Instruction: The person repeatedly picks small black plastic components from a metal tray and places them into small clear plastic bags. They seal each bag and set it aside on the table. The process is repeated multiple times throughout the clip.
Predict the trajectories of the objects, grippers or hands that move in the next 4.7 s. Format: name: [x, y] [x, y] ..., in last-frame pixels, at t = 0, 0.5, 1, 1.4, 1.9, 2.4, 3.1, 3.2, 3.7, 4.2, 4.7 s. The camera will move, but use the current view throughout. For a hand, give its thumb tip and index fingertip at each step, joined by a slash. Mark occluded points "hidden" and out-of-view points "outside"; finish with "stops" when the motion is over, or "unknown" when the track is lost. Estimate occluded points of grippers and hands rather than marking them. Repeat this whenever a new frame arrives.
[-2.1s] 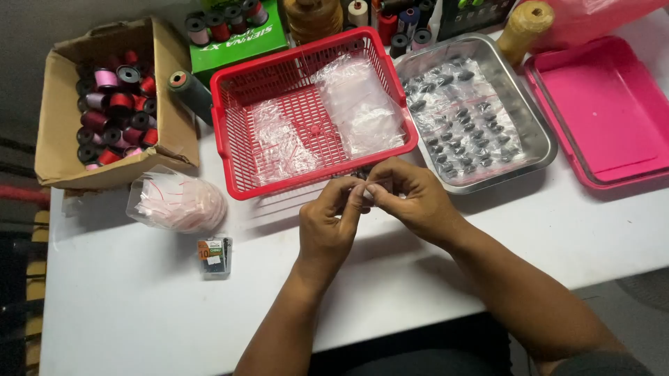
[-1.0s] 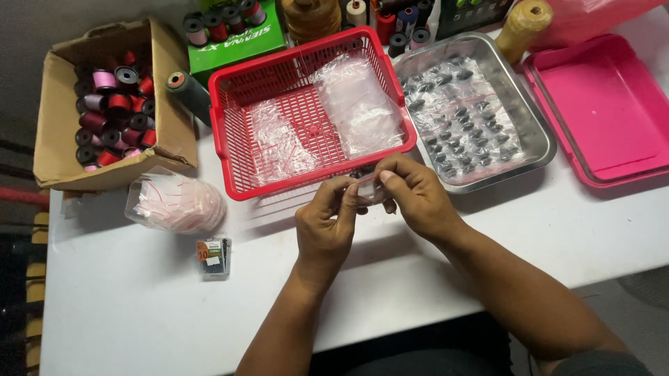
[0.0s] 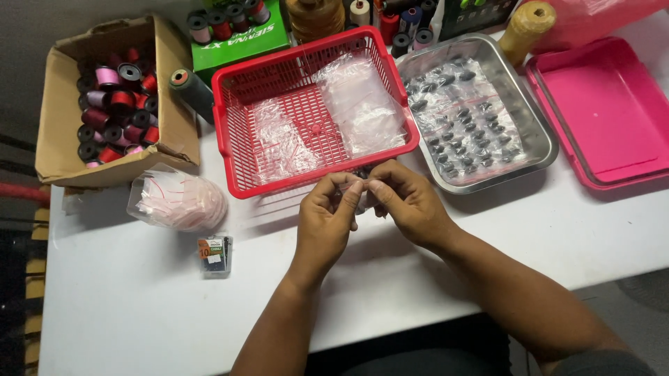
small clear zip bag containing a black oval piece: [364, 197] [365, 196] [366, 195] [365, 193] [370, 195] [365, 192] [367, 174] [364, 174] [369, 181] [369, 193] [368, 195]
left hand: [357, 185]/[361, 182] [367, 187]/[362, 186] [362, 182]/[366, 182] [351, 179]/[368, 177] [366, 185]/[372, 185] [355, 179]/[359, 180] [375, 191]/[369, 167] [376, 192]/[366, 161] [356, 182]/[364, 176] [366, 185]/[366, 180] [366, 182]/[369, 177]
right hand: [372, 182]/[363, 188] [375, 180]/[366, 186] [378, 180]/[371, 187] [380, 180]/[373, 187] [377, 183]/[369, 189] [373, 184]/[366, 183] [369, 184]/[366, 171] [370, 191]/[358, 170] [379, 184]/[383, 150] [374, 180]/[369, 179] [372, 181]/[372, 178]

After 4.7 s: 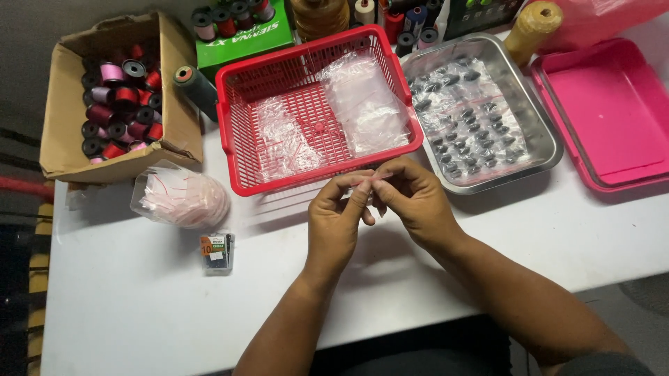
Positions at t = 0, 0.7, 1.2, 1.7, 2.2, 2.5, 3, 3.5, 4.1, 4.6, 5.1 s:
small clear zip bag containing a black oval piece: [370, 194] [374, 190] [367, 191] [369, 190] [368, 193] [369, 194] [380, 185] [382, 188] [384, 149] [403, 109] [437, 85]
left hand: [368, 181]/[372, 176] [364, 180]/[368, 179] [368, 183]/[366, 178] [353, 179]/[369, 179] [366, 181]/[370, 182] [363, 180]/[371, 187] [395, 201]/[393, 187] [394, 200]/[391, 188] [395, 218]/[393, 194] [396, 228]/[395, 204] [395, 224]/[396, 205]
right hand: [374, 181]/[374, 177] [390, 170]/[371, 178] [375, 179]/[365, 181] [383, 171]/[366, 173] [374, 184]/[369, 185] [371, 184]/[369, 190] [390, 170]/[388, 171] [396, 197]/[390, 196] [393, 149]/[407, 153] [405, 113]/[397, 105] [453, 88]/[449, 88]

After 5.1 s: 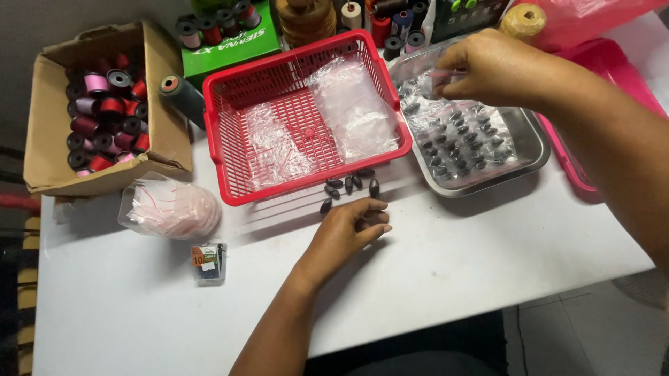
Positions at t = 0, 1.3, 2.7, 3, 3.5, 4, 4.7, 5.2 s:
small clear zip bag containing a black oval piece: [426, 90] [430, 110] hidden hidden [433, 106] stops
left hand: [389, 230]/[389, 210] [387, 226]/[389, 206] [388, 220]/[386, 206] [385, 220]/[386, 205] [388, 221]/[386, 208] [378, 233]/[369, 221] [263, 133]/[264, 114] [241, 119]/[252, 119]
right hand: [442, 93]/[438, 93] [446, 125]/[440, 118] [412, 130]/[401, 93] [413, 126]/[401, 93] [457, 106]/[436, 97] [356, 210]/[349, 203] [343, 237]/[346, 239] [344, 234]/[349, 236]

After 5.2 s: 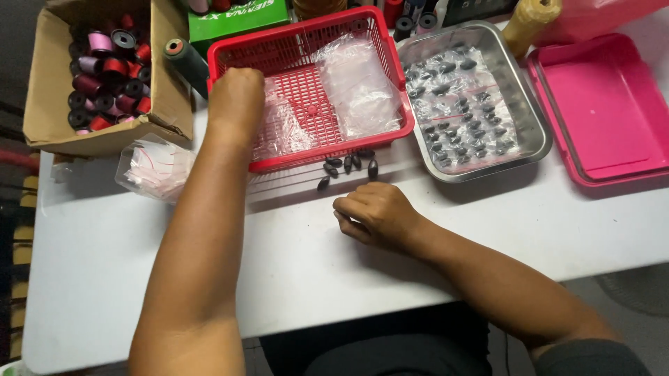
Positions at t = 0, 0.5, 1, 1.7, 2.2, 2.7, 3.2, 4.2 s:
small clear zip bag: hidden [363, 140] [355, 168] [375, 185] [360, 173] [370, 163] [363, 181] [386, 152]
left hand: [243, 90]/[254, 92] [329, 140]/[338, 130] [346, 168]/[341, 152] [378, 193]/[372, 178] [359, 179]/[350, 165] [345, 170]/[350, 173] [336, 166]/[343, 175] [311, 160]/[330, 162]
right hand: [337, 210]/[342, 213] [383, 160]/[372, 134] [380, 150]/[376, 150] [371, 158]/[378, 185] [365, 174]/[371, 161] [387, 163]/[366, 169] [379, 185]/[341, 192] [385, 173]/[369, 162]

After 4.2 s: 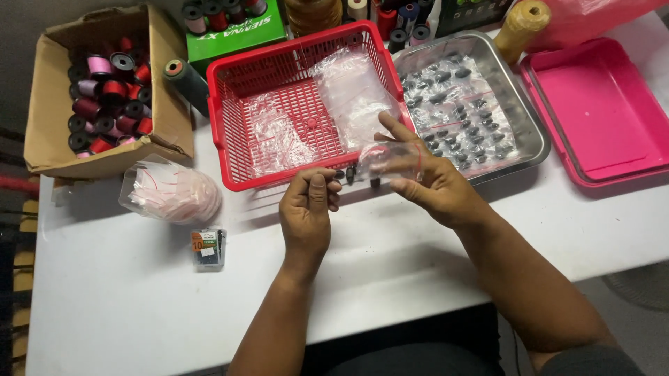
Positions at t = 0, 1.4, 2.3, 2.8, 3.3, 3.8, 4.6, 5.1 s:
small clear zip bag: [390, 163] [377, 179] [353, 188] [289, 190] [296, 193] [294, 193] [289, 190] [348, 203]
black oval plastic piece: [328, 196] [328, 196] [328, 196] [328, 196] hidden hidden [391, 141] [386, 148]
left hand: [315, 174]/[334, 175] [374, 208]/[333, 163] [368, 200]/[346, 169] [249, 187]/[297, 153] [254, 175]/[314, 155] [250, 171]/[310, 155] [241, 172]/[301, 153] [317, 174]/[370, 176]
right hand: [390, 184]/[373, 174] [401, 167]/[368, 189] [443, 179]/[374, 179] [413, 169]/[409, 151] [340, 198]/[335, 200] [335, 199]/[332, 194] [399, 141]/[393, 134] [391, 150]/[387, 138]

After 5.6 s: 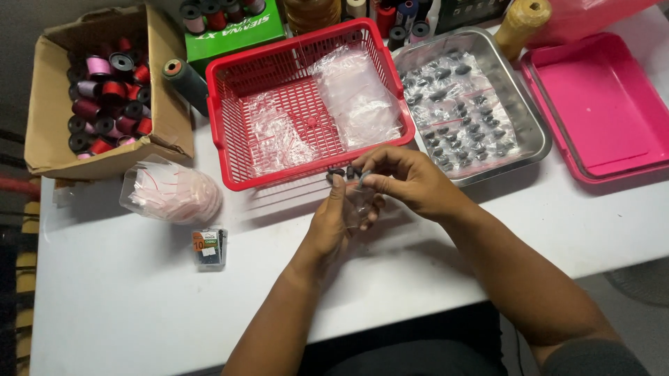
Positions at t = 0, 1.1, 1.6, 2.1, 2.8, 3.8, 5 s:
small clear zip bag: [358, 204] [363, 190] [366, 182] [355, 173] [360, 172] [356, 167] [358, 174]
black oval plastic piece: [365, 178] [363, 192] [362, 196] [352, 183] [359, 180] [357, 172] [356, 178]
left hand: [332, 173]/[379, 188] [371, 195]/[376, 188] [361, 187]/[362, 180] [349, 180]/[338, 175] [357, 183]/[349, 181] [345, 176]/[351, 168] [344, 174]/[350, 171]
right hand: [363, 182]/[361, 175] [370, 179]/[370, 181] [377, 171]/[373, 170] [363, 177]/[358, 174] [374, 167]/[367, 166] stops

